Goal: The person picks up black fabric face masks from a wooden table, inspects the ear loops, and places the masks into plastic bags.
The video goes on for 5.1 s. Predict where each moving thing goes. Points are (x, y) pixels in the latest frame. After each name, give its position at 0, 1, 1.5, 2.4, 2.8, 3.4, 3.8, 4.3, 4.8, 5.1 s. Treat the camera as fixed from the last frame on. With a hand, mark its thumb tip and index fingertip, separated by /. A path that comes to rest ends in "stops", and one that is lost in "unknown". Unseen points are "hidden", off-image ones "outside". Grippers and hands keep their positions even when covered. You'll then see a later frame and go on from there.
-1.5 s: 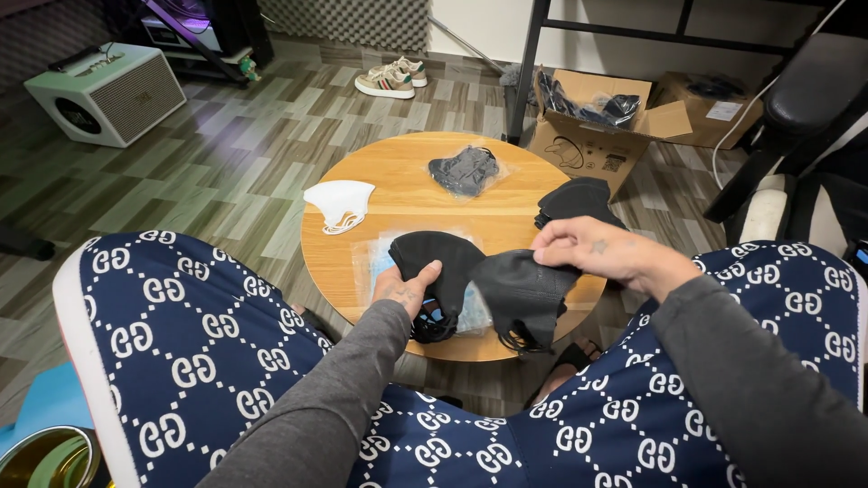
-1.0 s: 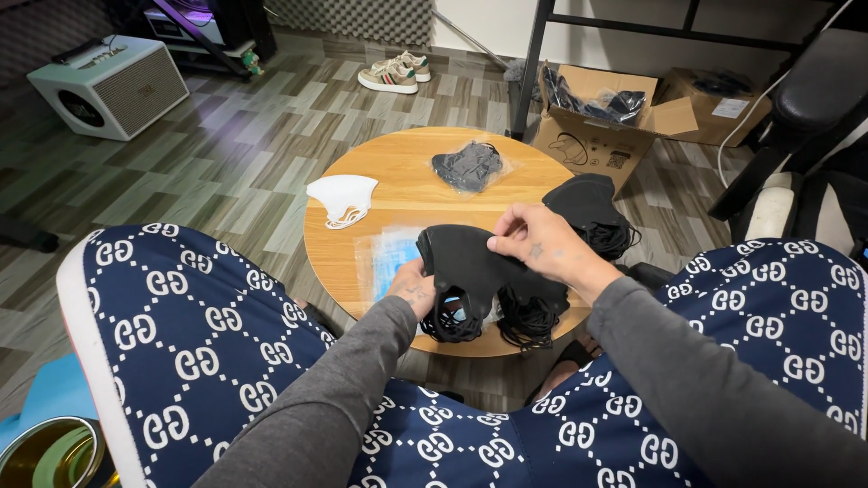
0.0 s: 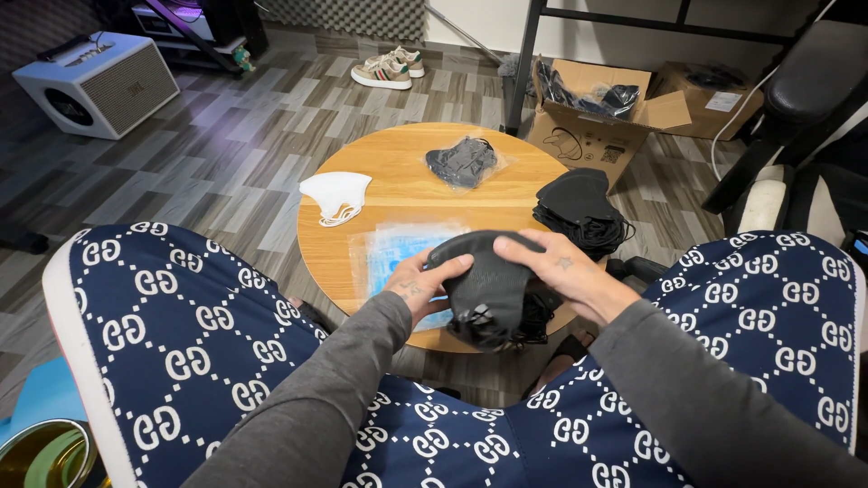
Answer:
stack of black face masks: (484, 282) (504, 271) (507, 279) (522, 297) (533, 278) (522, 214) (501, 243) (491, 272) (495, 244) (485, 253)
clear plastic bag: (396, 258) (396, 258) (425, 265) (447, 270) (441, 274) (457, 281) (458, 275) (478, 274) (485, 233) (484, 245)
left hand: (475, 255)/(466, 258) (385, 281)/(380, 269) (394, 251)/(387, 244) (440, 244)/(433, 248) (447, 252)/(438, 251) (476, 246)/(463, 225) (478, 243)/(464, 227) (491, 222)/(479, 167) (468, 225)/(453, 231) (476, 232)/(460, 239)
right hand: (486, 244)/(491, 248) (505, 247)/(513, 260) (502, 253)/(531, 263) (507, 287)/(502, 280) (523, 265)/(528, 254) (499, 212)/(497, 193) (497, 237)/(502, 233) (500, 243)/(493, 238) (501, 229)/(497, 230) (491, 236)/(487, 244)

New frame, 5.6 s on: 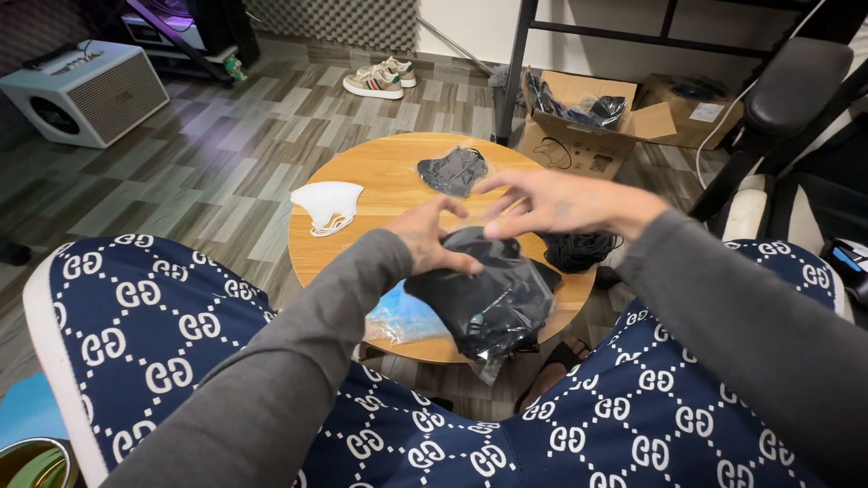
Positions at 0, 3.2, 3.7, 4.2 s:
left hand: (485, 272)/(465, 221) (422, 236)/(413, 235) (425, 238)/(418, 238) (426, 240)/(422, 246)

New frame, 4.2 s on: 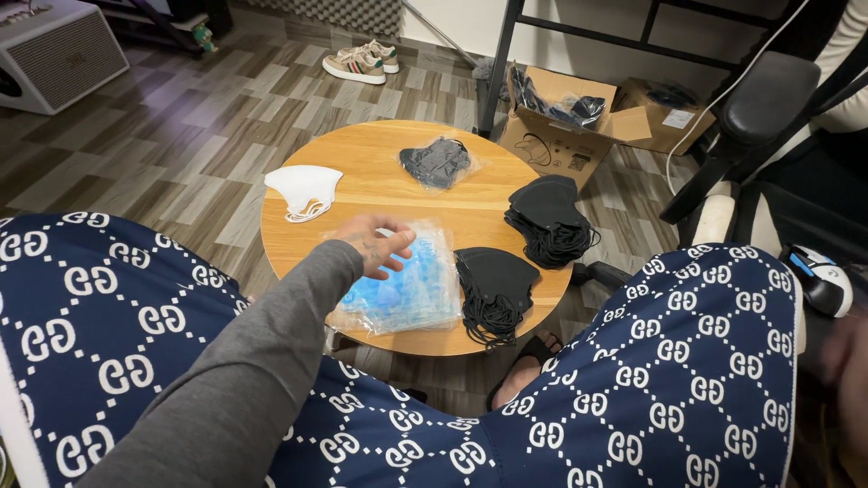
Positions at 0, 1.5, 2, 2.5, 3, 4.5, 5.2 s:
stack of black face masks: (496, 275) (496, 275) (518, 246) (446, 257) (424, 259) (422, 253) (447, 253)
left hand: (413, 233)/(407, 239) (414, 263)/(413, 268) (440, 247)/(426, 248) (439, 243)/(435, 249) (416, 246)/(409, 251) (414, 234)/(407, 240) (426, 202)/(425, 236)
right hand: (815, 282)/(829, 241) (526, 271)/(535, 244) (545, 235)/(543, 230) (491, 234)/(483, 233) (519, 279)/(525, 253) (506, 244)/(492, 242) (470, 243)/(474, 232)

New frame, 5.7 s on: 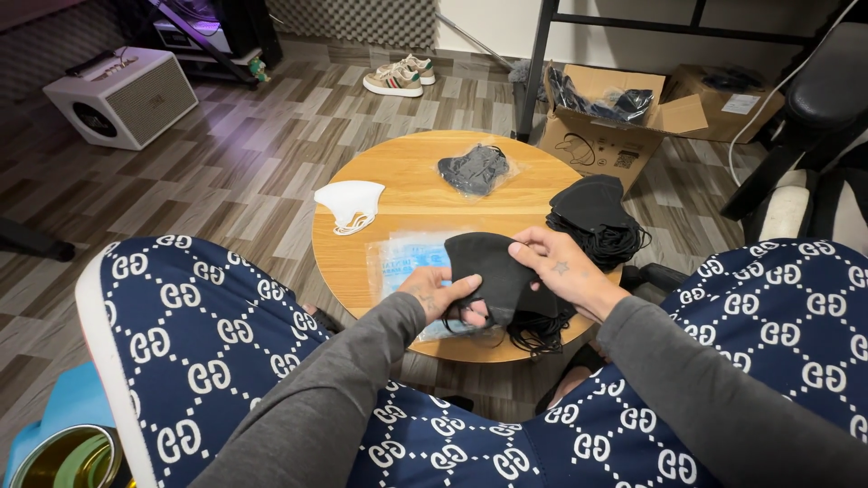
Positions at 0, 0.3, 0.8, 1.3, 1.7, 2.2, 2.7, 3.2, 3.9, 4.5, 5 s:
stack of black face masks: (488, 271) (480, 277) (426, 265) (447, 274) (452, 273) (451, 269) (470, 278) (476, 278) (476, 270) (445, 271) (446, 272)
left hand: (481, 279)/(477, 287) (481, 256)/(478, 265) (425, 250)/(396, 256) (434, 261)/(417, 260) (451, 258)/(439, 256) (448, 254)/(441, 258) (464, 269)/(464, 269) (457, 230)/(450, 244) (433, 222)/(445, 220) (443, 260)/(430, 266) (437, 261)/(424, 264)
right hand: (510, 250)/(506, 247) (500, 254)/(494, 253) (548, 278)/(552, 269) (532, 304)/(551, 286) (532, 303)/(556, 281) (551, 250)/(538, 250) (490, 254)/(492, 247) (493, 249)/(493, 240) (496, 245)/(485, 258) (529, 259)/(531, 253) (538, 291)/(545, 270)

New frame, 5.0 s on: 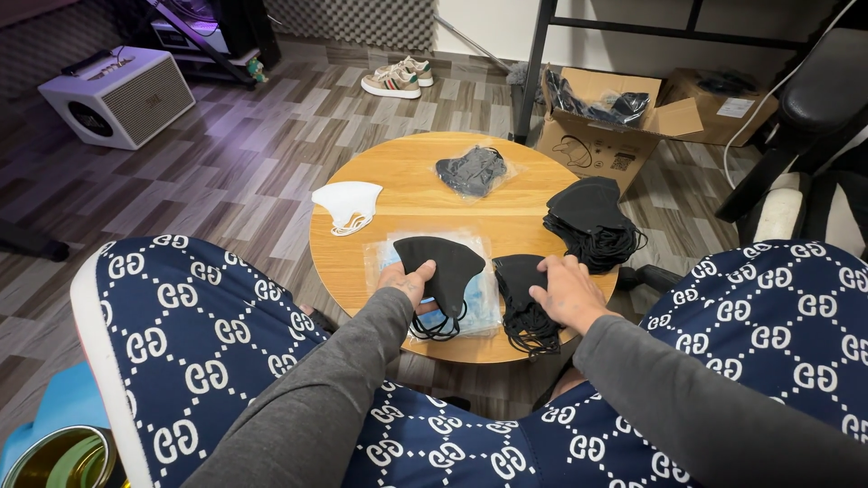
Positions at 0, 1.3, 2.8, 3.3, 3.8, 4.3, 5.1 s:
stack of black face masks: (443, 271) (446, 275) (469, 278) (473, 273) (477, 275) (474, 279) (444, 276)
left hand: (434, 260)/(421, 263) (438, 261)/(422, 264) (486, 262)/(484, 268) (467, 241)/(468, 256) (440, 227)/(451, 224) (474, 264)/(465, 273) (436, 260)/(420, 266)
right hand: (534, 290)/(542, 269) (543, 283)/(551, 263) (486, 251)/(490, 245) (489, 245)/(485, 250) (498, 247)/(483, 261) (496, 239)/(489, 249) (534, 298)/(536, 272)

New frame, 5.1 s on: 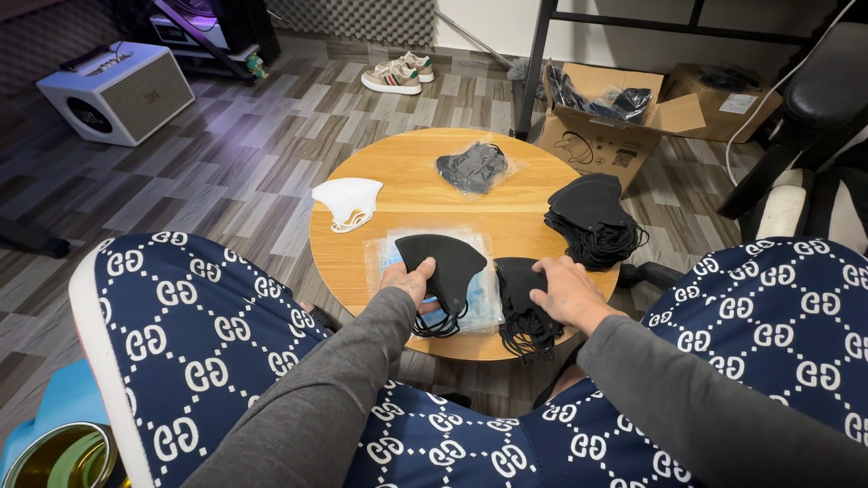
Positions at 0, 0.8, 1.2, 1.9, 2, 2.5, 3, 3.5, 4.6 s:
stack of black face masks: (445, 272) (449, 270) (448, 259) (472, 272) (475, 272) (476, 269) (478, 281) (449, 278) (452, 275)
left hand: (437, 257)/(421, 263) (442, 256)/(422, 261) (461, 253)/(454, 258) (456, 219)/(452, 250) (480, 241)/(467, 255) (432, 222)/(444, 216) (484, 260)/(475, 273) (439, 258)/(420, 268) (454, 255)/(435, 264)
right hand: (535, 295)/(538, 269) (551, 268)/(554, 261) (505, 252)/(499, 257) (494, 238)/(496, 231) (493, 235)/(499, 227) (499, 236)/(486, 252) (501, 244)/(491, 255) (529, 294)/(532, 272) (556, 262)/(553, 258)

